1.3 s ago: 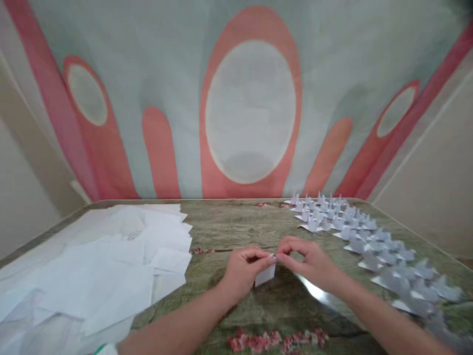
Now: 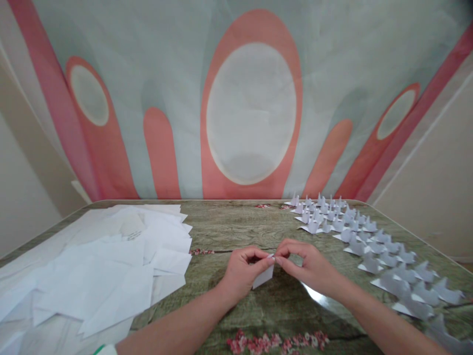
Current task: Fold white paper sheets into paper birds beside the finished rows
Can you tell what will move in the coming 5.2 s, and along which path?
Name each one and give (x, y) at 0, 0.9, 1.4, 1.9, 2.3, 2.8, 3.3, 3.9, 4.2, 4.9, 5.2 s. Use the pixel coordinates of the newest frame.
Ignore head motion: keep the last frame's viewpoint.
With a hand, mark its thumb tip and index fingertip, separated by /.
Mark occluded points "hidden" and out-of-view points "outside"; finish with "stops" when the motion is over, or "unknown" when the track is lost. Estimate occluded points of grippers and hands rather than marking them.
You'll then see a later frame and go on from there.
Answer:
white folded paper bird: (264, 273) (263, 269) (263, 274) (267, 264) (270, 262) (268, 269) (266, 274) (267, 275) (267, 275) (266, 269) (267, 271)
left hand: (275, 261)/(272, 263) (270, 252)/(270, 259) (270, 252)/(267, 260) (272, 254)/(266, 251) (271, 255)/(266, 248) (271, 254)/(267, 248) (273, 254)/(270, 254) (274, 257)/(271, 255) (275, 257)/(272, 256) (268, 250)/(265, 241) (268, 251)/(263, 236)
right hand: (278, 259)/(279, 267) (269, 267)/(275, 279) (268, 270)/(273, 280) (271, 261)/(276, 272) (272, 260)/(276, 270) (270, 266)/(277, 275) (277, 258)/(275, 255) (277, 259)/(274, 258) (276, 259)/(274, 260) (269, 264)/(271, 272) (269, 265)/(272, 274)

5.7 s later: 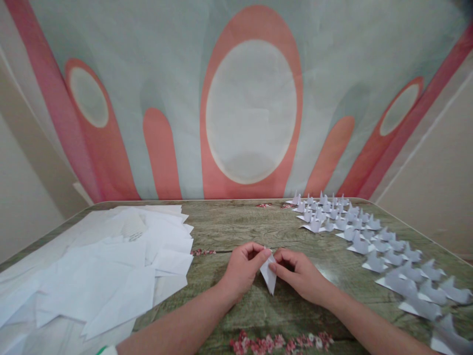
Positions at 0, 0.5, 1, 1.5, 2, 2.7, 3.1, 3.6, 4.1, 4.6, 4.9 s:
white folded paper bird: (269, 271) (269, 272) (268, 273) (268, 272) (273, 261) (274, 265) stops
left hand: (273, 252)/(269, 257) (270, 252)/(265, 260) (263, 241)/(266, 251) (266, 245)/(266, 253) (271, 256)/(265, 250) (270, 275)/(280, 265) (274, 276)/(276, 272) (272, 272)/(275, 272) (271, 265)/(271, 266) (274, 273)/(279, 267) (279, 286)/(278, 265)
right hand: (272, 265)/(275, 273) (271, 267)/(274, 274) (271, 267)/(275, 275) (271, 266)/(275, 275) (274, 257)/(280, 267) (276, 255)/(277, 260) (279, 255)/(281, 256) (279, 268)/(278, 271) (278, 261)/(282, 269) stops

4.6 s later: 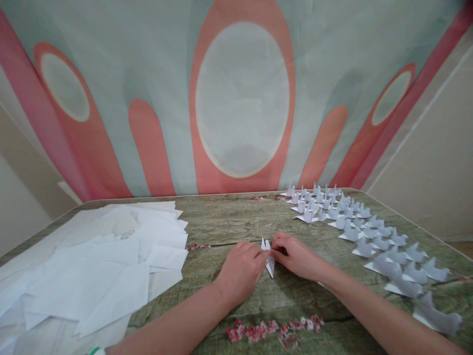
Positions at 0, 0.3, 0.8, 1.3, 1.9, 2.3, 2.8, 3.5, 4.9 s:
white folded paper bird: (268, 257) (269, 257) (269, 257) (269, 258) (269, 257) (268, 258) (267, 257) (264, 247) (262, 250)
left hand: (268, 263)/(273, 257) (273, 276)/(272, 256) (277, 280)/(269, 257) (278, 282)/(269, 259) (275, 280)/(272, 262) (274, 279)/(269, 263) (265, 263)/(266, 266) (257, 252)/(255, 228) (258, 261)/(261, 262)
right hand: (271, 252)/(275, 259) (271, 251)/(275, 258) (272, 252)/(276, 256) (272, 252)/(276, 253) (271, 252)/(277, 253) (273, 253)/(278, 251) (269, 256)/(275, 253) (267, 252)/(266, 250) (269, 261)/(268, 263)

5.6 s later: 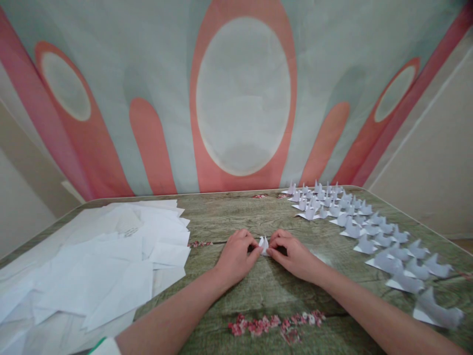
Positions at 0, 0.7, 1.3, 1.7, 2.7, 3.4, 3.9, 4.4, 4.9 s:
left hand: (261, 248)/(259, 252) (261, 248)/(257, 251) (261, 250)/(258, 248) (261, 249)/(259, 248) (261, 250)/(258, 248) (271, 269)/(267, 261) (273, 276)/(267, 256) (274, 276)/(268, 251) (273, 276)/(268, 256)
right hand: (270, 250)/(272, 257) (269, 250)/(272, 254) (270, 250)/(272, 250) (271, 250)/(267, 249) (275, 260)/(265, 259) (282, 263)/(269, 262) (278, 257)/(260, 248) (273, 252)/(261, 244) (274, 251)/(264, 243)

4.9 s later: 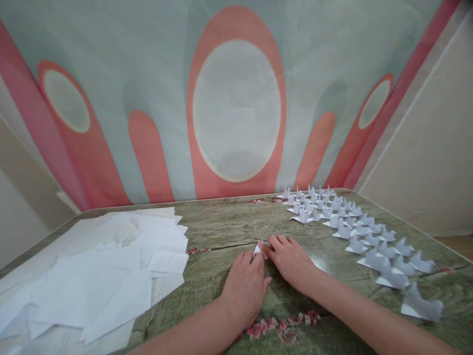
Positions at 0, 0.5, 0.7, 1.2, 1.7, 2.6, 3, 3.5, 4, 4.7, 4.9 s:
left hand: (271, 279)/(265, 260) (271, 277)/(265, 261) (265, 267)/(265, 263) (257, 256)/(254, 247) (256, 258)/(257, 256) (258, 261)/(259, 252) (259, 258)/(258, 258) (263, 255)/(262, 263) (260, 252)/(259, 263) (259, 250)/(250, 262) (259, 251)/(251, 262)
right hand: (270, 255)/(261, 247) (274, 248)/(265, 245) (267, 253)/(267, 250) (266, 255)/(267, 250) (270, 246)/(267, 247) (265, 257)/(263, 254) (265, 252)/(264, 253) (264, 251)/(265, 255) (264, 250)/(266, 254) (264, 252)/(267, 259) (265, 253)/(267, 259)

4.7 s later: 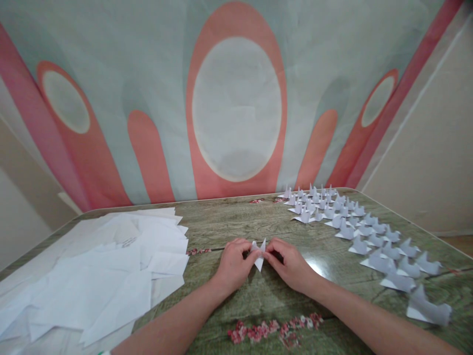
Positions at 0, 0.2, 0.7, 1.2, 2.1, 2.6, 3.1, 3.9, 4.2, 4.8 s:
white folded paper bird: (259, 256) (259, 256) (263, 251) (262, 249) (260, 247) (263, 245) (280, 229) (322, 223) stops
left hand: (260, 252)/(251, 263) (260, 252)/(252, 263) (258, 251)/(257, 254) (257, 252)/(254, 256) (259, 255)/(258, 258) (263, 260)/(264, 257) stops
right hand: (265, 254)/(268, 261) (266, 254)/(269, 261) (268, 248)/(269, 251) (269, 245)/(270, 249) (264, 255)/(264, 257) (268, 250)/(270, 254) (287, 232)/(288, 237) (328, 229)/(328, 233) stops

